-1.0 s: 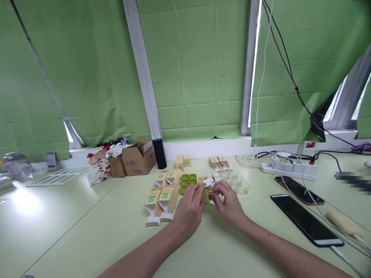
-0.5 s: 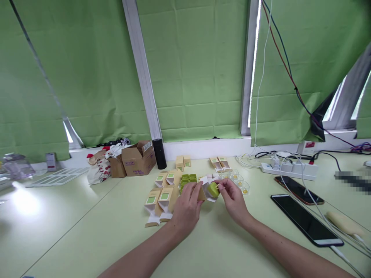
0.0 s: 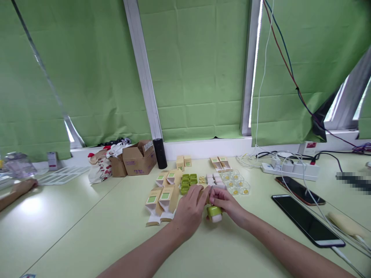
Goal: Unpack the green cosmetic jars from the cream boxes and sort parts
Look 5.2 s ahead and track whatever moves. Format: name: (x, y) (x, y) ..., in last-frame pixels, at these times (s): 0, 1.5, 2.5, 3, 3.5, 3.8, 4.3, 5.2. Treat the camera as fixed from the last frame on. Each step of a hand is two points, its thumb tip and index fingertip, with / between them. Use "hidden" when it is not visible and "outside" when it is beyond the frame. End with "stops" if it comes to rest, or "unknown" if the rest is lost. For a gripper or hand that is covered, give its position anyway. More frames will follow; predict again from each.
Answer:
cream box with green label: (203, 198) (192, 181) (194, 181) (197, 182) (202, 188) (206, 185) (208, 181) (206, 184)
green cosmetic jar: (214, 213) (216, 194) (212, 203) stops
left hand: (200, 201)/(209, 187) (192, 183)/(184, 171) (189, 183)/(190, 177) (192, 185)/(193, 180) unknown
right hand: (209, 199)/(215, 202) (216, 186)/(216, 190) (212, 194)/(209, 197) (212, 197)/(208, 194) (208, 194)/(206, 187) (210, 189)/(207, 187) (212, 186)/(209, 185) (210, 189)/(208, 187)

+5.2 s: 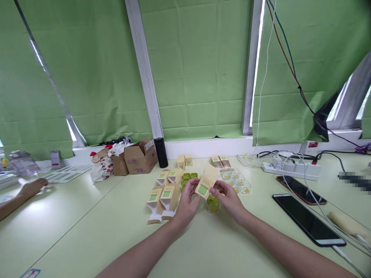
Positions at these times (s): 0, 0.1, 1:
left hand: (205, 192)/(201, 182) (205, 193)/(201, 182) (201, 203)/(202, 181)

